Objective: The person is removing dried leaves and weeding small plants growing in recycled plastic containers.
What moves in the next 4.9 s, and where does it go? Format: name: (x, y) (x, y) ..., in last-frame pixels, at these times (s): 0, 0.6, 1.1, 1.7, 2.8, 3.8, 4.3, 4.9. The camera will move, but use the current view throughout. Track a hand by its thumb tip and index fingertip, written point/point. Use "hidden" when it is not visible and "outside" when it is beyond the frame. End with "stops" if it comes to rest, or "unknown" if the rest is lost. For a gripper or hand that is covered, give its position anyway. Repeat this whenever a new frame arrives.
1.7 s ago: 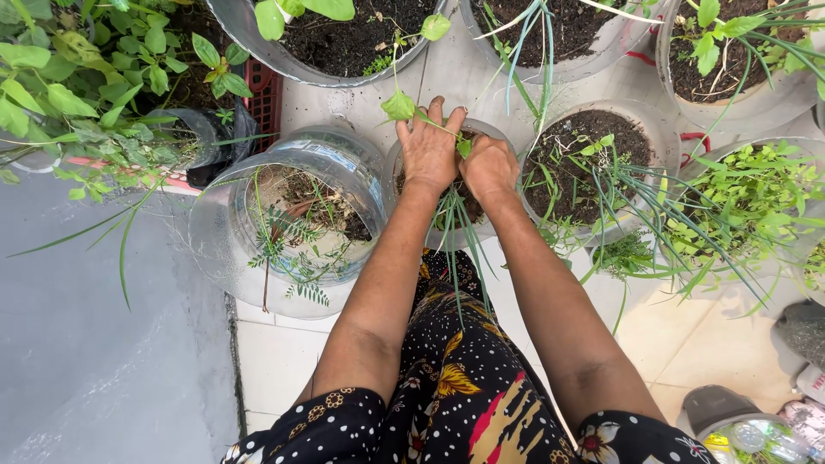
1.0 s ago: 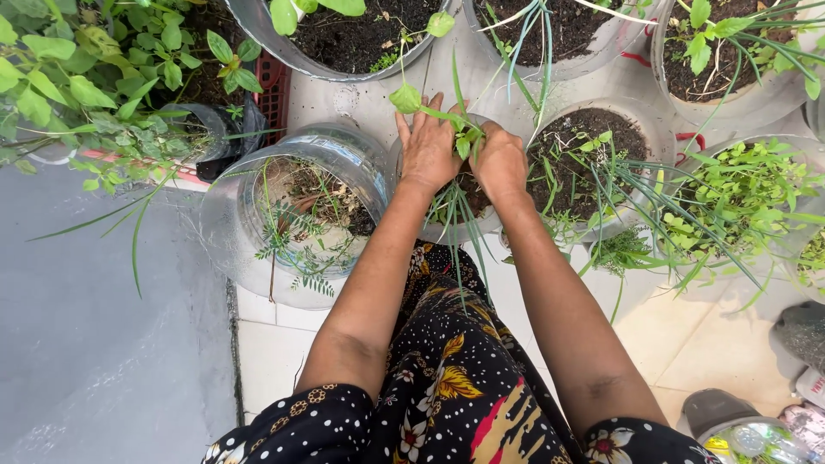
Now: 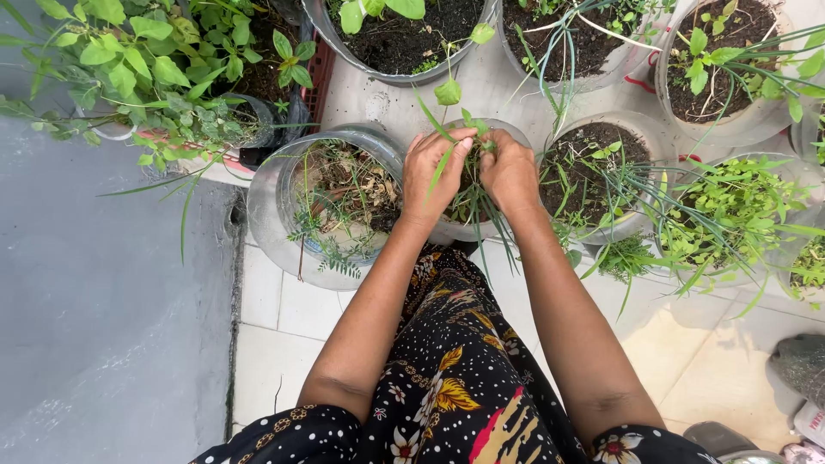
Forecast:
long grass blade weed: (442, 139) (325, 163) (332, 161) hidden hidden hidden hidden hidden
broad-leaved weed seedling: (481, 134) (481, 134) (481, 134) (481, 134) (503, 123) (535, 124) (541, 135) (545, 141)
left hand: (468, 142)/(471, 135) (351, 164)/(352, 154) (332, 190)/(330, 188) (431, 148)/(431, 132) (457, 134)/(465, 126) (468, 133)/(470, 104) (485, 145)/(490, 115) (446, 155)/(452, 131)
right hand: (487, 153)/(486, 139) (516, 148)/(508, 130) (511, 153)/(502, 134) (502, 154)/(498, 130) (502, 139)/(502, 136) (514, 137)/(516, 139) (524, 148)/(526, 148) (519, 155)/(522, 154)

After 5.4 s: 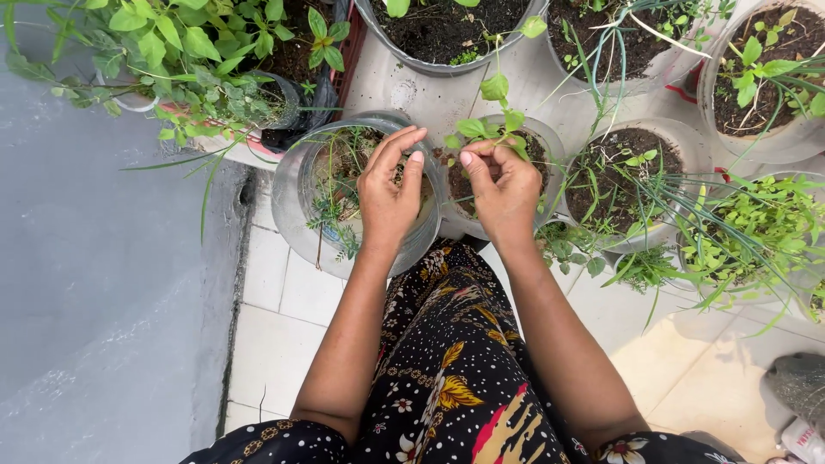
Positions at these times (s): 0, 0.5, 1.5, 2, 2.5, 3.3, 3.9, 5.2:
broad-leaved weed seedling: (491, 134) (386, 170) (358, 187) (346, 195) stops
small leafy weed seedling: (498, 131) (498, 131) (498, 131) (498, 131) (498, 131) (503, 128) (531, 126) (548, 128)
left hand: (417, 154)/(421, 132) (328, 166)/(328, 144) (370, 151)/(370, 130) (496, 128)/(502, 108) (503, 136)/(513, 118) (512, 137)/(510, 131) (500, 142)/(515, 119) (520, 136)/(530, 120)
right hand: (466, 155)/(466, 153) (367, 190)/(369, 187) (401, 183)/(399, 163) (523, 137)/(529, 125) (519, 142)/(525, 129) (514, 137)/(515, 131) (527, 132)/(533, 135) (533, 141)/(542, 146)

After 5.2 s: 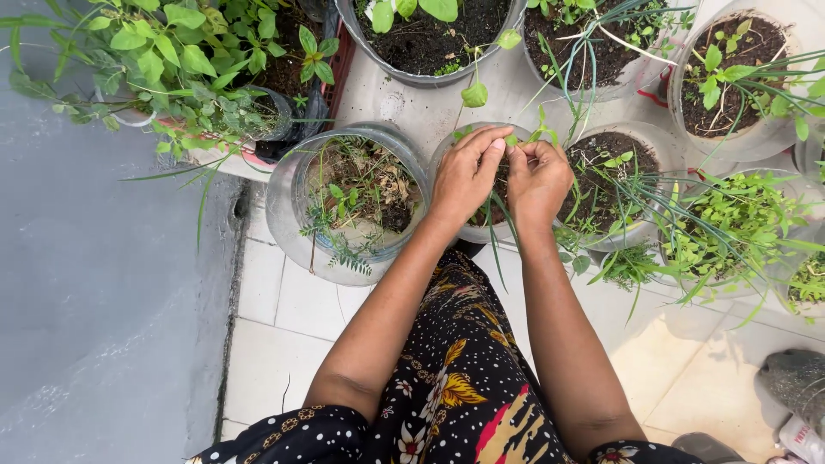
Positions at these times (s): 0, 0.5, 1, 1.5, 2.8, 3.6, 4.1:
small leafy weed seedling: (531, 135) (496, 139) (413, 161) (356, 183) (356, 163) stops
left hand: (498, 142)/(507, 127) (449, 162)/(461, 143) (361, 202)/(369, 181) (321, 211)/(326, 196) (423, 167)/(425, 147) (494, 156)/(503, 140) (491, 150)/(497, 134)
right hand: (512, 148)/(521, 151) (470, 162)/(474, 163) (375, 196)/(383, 194) (338, 215)/(343, 210) (447, 179)/(453, 162) (527, 174)/(529, 155) (532, 175)/(527, 173)

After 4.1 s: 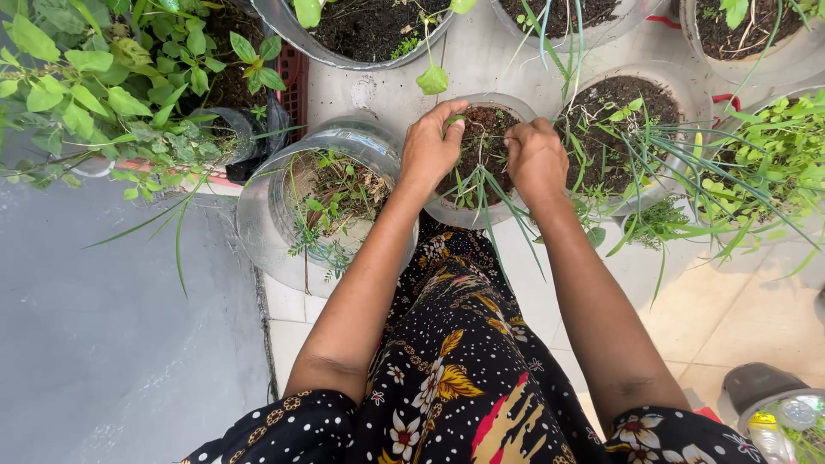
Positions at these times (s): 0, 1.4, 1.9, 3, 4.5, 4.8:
left hand: (459, 123)/(463, 102) (562, 147)/(560, 138) (559, 139)/(562, 127) (560, 136)/(557, 125) (562, 132)/(561, 121) (559, 129)/(559, 116)
right hand: (514, 139)/(509, 138) (573, 156)/(588, 131) (576, 152)/(591, 135) (568, 150)/(571, 151) (570, 152)/(571, 137) (573, 145)/(576, 144)

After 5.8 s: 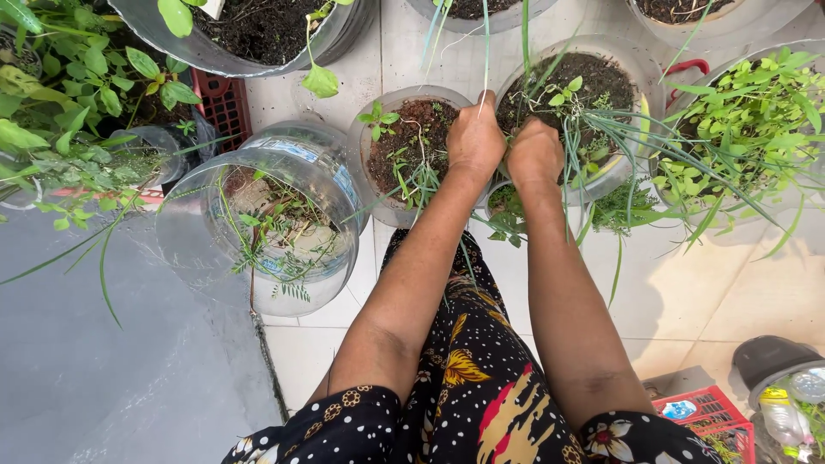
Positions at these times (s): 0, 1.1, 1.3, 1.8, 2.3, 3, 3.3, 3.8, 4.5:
grass tuft with soil-covered roots: (530, 113) (529, 141) (530, 142) (533, 146) (541, 149) (541, 153) (546, 157) (549, 160) (554, 160)
left hand: (488, 126)/(490, 105) (503, 131)/(490, 108) (504, 132)/(491, 107) (499, 131)/(490, 103) (492, 141)/(490, 99) stops
right hand: (522, 132)/(522, 134) (515, 136)/(518, 145) (516, 137)/(518, 148) (519, 138)/(522, 147) (520, 140)/(521, 149) (526, 138)/(528, 150) (529, 142)/(533, 153) (538, 143)/(542, 154) (541, 137)/(543, 151)

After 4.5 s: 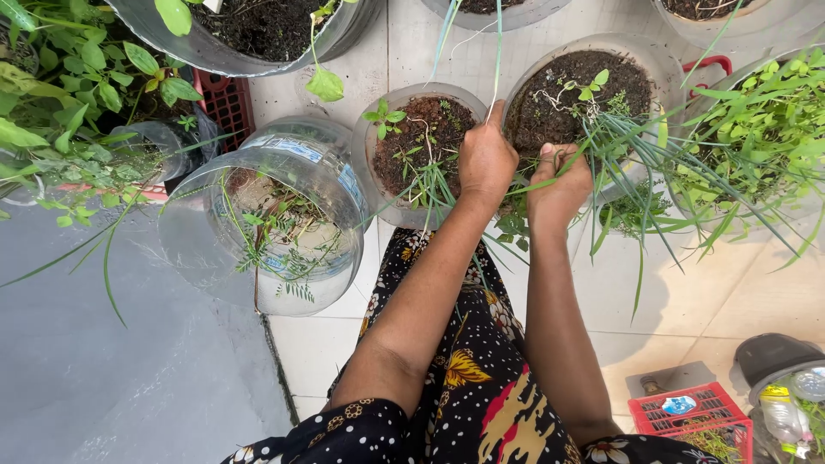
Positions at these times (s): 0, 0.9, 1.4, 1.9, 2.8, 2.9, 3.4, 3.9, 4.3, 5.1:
grass tuft with soil-covered roots: (562, 168) (559, 159) (577, 163) (603, 165) (586, 154) (589, 149) (556, 135) (541, 135) (538, 133) (459, 161)
left hand: (500, 142)/(499, 100) (493, 139)/(494, 108) (500, 139)/(498, 103) (496, 137)/(497, 107) (530, 151)/(560, 121) (530, 151)/(557, 125) (545, 142)/(544, 133) (532, 141)/(528, 136) (516, 140)/(514, 120) (385, 167)/(381, 148)
right hand: (549, 144)/(550, 158) (546, 139)/(551, 149) (563, 134)/(564, 150) (588, 137)/(586, 154) (562, 133)/(571, 138) (561, 133)/(570, 139) (552, 153)/(555, 140) (535, 150)/(540, 137) (525, 144)/(531, 148) (468, 159)/(470, 163)

